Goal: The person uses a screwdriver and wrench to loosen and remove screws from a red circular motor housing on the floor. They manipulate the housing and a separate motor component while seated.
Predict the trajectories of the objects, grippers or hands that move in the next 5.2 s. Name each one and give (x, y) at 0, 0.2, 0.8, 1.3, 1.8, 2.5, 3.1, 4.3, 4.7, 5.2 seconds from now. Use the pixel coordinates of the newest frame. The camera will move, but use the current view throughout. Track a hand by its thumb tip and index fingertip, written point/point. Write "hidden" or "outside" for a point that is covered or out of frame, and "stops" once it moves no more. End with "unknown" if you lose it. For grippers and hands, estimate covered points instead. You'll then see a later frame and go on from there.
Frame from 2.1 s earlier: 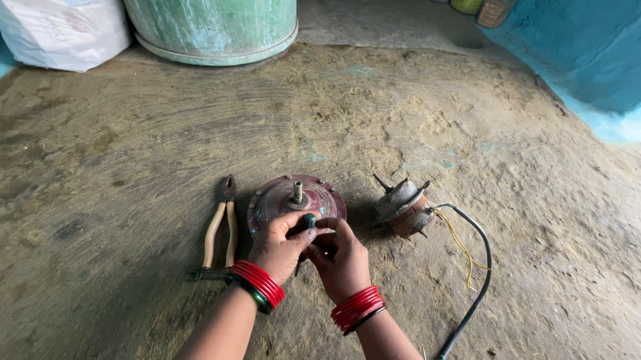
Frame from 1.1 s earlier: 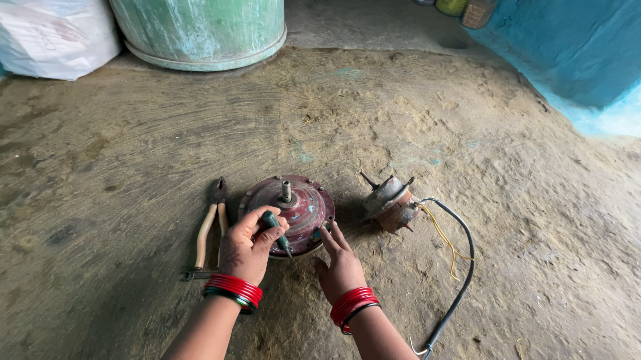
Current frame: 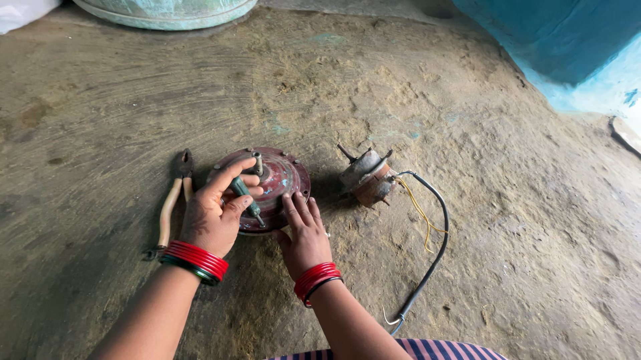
left hand: (249, 200)/(252, 164) (247, 201)/(258, 167) (254, 196)/(246, 188) (257, 199)/(253, 185) (251, 202)/(258, 167) (229, 196)/(234, 155) (242, 185)/(239, 164) (252, 196)/(238, 193) (247, 203)/(248, 176) (253, 200)/(256, 165)

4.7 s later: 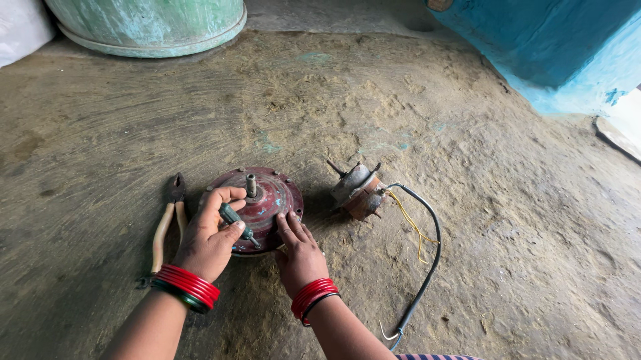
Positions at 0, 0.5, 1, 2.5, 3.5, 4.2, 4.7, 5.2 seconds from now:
green-handled screwdriver: (237, 222) (244, 221) (242, 219) (245, 220) (245, 217) (245, 217) (250, 218) (244, 218)
left hand: (243, 222)/(243, 195) (249, 219)/(250, 184) (245, 222)/(254, 194) (255, 216)/(251, 204) (243, 220)/(255, 176) (249, 219)/(262, 194) (251, 220)/(262, 186) (256, 217)/(254, 189)

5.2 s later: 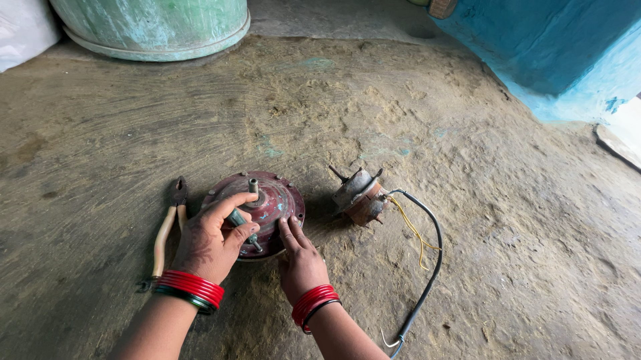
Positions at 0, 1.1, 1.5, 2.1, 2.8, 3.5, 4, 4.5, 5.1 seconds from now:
left hand: (256, 225)/(254, 197) (242, 220)/(246, 188) (241, 217)/(246, 189) (249, 235)/(249, 211) (258, 238)/(260, 208) (251, 237)/(256, 200) (248, 234)/(257, 206) (248, 224)/(245, 193) (241, 228)/(242, 188)

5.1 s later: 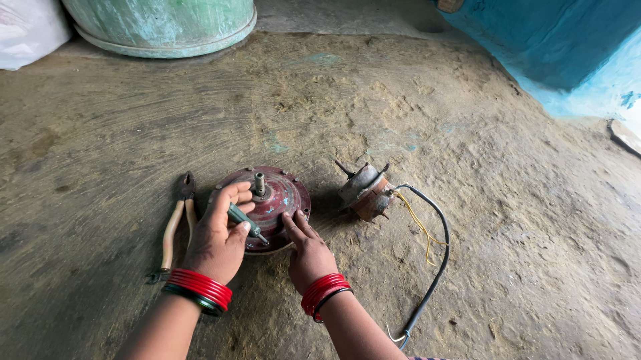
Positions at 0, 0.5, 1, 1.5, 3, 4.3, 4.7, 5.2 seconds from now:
left hand: (247, 222)/(248, 183) (258, 218)/(252, 202) (246, 220)/(253, 191) (249, 221)/(250, 184) (258, 217)/(242, 205) (251, 231)/(254, 206) (246, 226)/(248, 191) (249, 222)/(241, 193)
right hand: (300, 252)/(284, 213) (301, 254)/(284, 213) (301, 256)/(284, 213) (299, 251)/(284, 213) (294, 256)/(294, 214) (301, 233)/(304, 207) (308, 234)/(306, 213) (297, 252)/(302, 213)

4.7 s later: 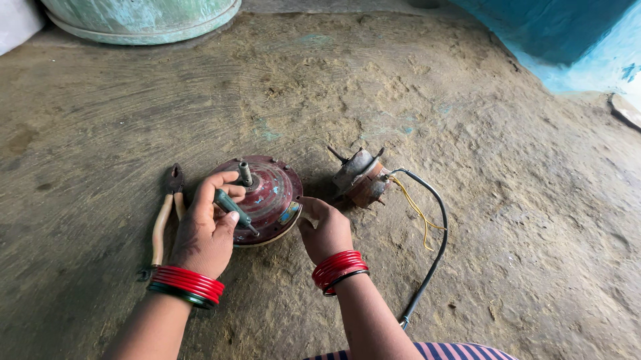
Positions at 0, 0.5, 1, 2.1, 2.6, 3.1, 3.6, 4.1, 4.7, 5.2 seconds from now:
green-handled screwdriver: (234, 210) (232, 210) (237, 210) (236, 209) (237, 211) (239, 211) (254, 222) (279, 208) stops
left hand: (235, 214)/(236, 178) (239, 210)/(229, 179) (248, 210)/(239, 183) (238, 206)/(240, 174) (243, 212)/(239, 172) (254, 209)/(239, 203) (251, 228)/(263, 207) (243, 249)/(223, 212) (243, 251)/(230, 225) (233, 252)/(225, 223)
right hand: (301, 220)/(299, 199) (291, 238)/(295, 199) (291, 235)/(296, 200) (285, 246)/(300, 202) (284, 242)/(300, 201) (290, 247)/(301, 199) (258, 243)/(261, 201) (277, 208)/(283, 180) (274, 202)/(287, 178) (269, 208)/(277, 178)

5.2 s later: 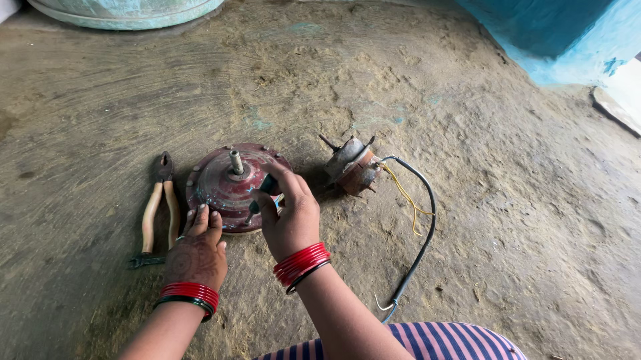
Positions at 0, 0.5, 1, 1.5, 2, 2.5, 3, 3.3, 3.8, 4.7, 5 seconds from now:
green-handled screwdriver: (262, 194) (262, 196) (262, 196) (232, 193) (211, 200) (224, 200) stops
left hand: (221, 241)/(213, 212) (218, 241)/(212, 211) (231, 215)/(226, 189) (233, 209)/(241, 164) (224, 193)/(204, 168) (235, 202)/(231, 184) (242, 202)/(241, 187) (241, 198)/(227, 170) (245, 203)/(235, 186) (235, 197)/(214, 157) (236, 196)/(235, 174)
right hand: (257, 195)/(266, 165) (252, 194)/(266, 168) (258, 188)/(266, 167) (255, 202)/(229, 171) (294, 210)/(283, 178) (288, 226)/(279, 193) stops

